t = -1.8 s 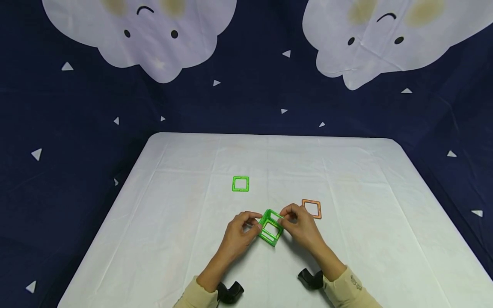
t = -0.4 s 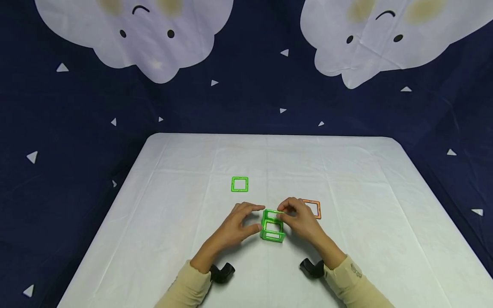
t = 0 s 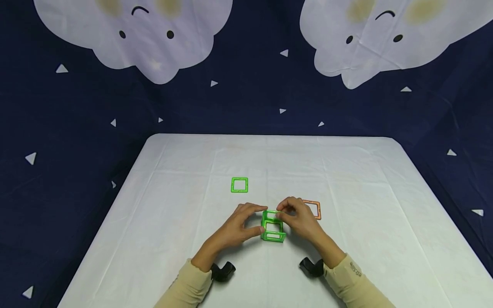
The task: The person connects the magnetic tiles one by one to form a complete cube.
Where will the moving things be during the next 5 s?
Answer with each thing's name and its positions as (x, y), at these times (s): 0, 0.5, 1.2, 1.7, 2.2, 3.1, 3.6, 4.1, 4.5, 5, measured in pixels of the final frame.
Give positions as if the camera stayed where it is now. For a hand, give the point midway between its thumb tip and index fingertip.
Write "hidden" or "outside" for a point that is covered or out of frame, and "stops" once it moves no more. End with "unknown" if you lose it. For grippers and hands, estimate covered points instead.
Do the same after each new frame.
right hand: (278, 212) (281, 194) (267, 179) (259, 178) (252, 178) (242, 180) stops

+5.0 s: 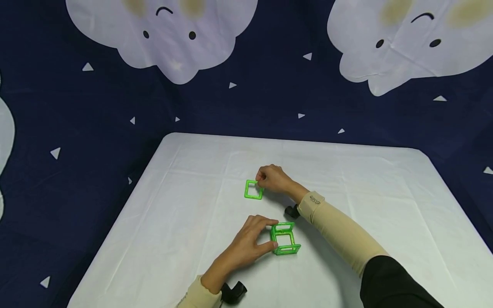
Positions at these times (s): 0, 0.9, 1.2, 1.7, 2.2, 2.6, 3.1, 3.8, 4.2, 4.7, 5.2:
green square magnetic tile: (253, 190) (254, 189) (258, 187) (272, 185) (282, 188) (291, 193) (299, 202) (305, 216) (306, 224) (306, 231) (304, 235)
right hand: (258, 183) (260, 184) (264, 183) (278, 183) (289, 186) (298, 191) (306, 201) (314, 217) (315, 224) (316, 231) (313, 235)

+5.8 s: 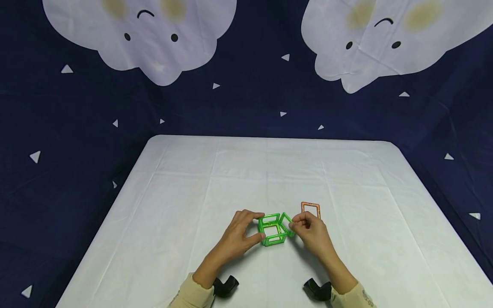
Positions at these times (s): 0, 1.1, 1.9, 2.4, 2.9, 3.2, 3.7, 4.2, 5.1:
right hand: (292, 224) (289, 224) (311, 214) (321, 212) (319, 212) (318, 212) (316, 213) (317, 214) (319, 209)

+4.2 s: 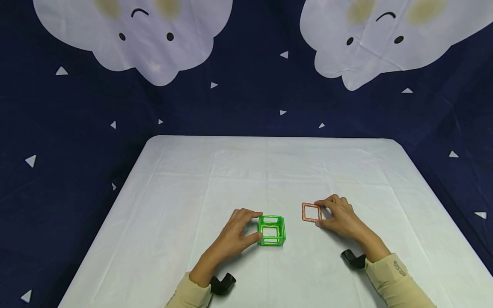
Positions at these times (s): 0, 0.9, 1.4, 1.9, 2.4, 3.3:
orange square magnetic tile: (311, 212) (313, 207) (307, 209) (300, 213) (291, 216) (277, 221)
right hand: (317, 214) (320, 210) (313, 213) (306, 216) (298, 219) (283, 225)

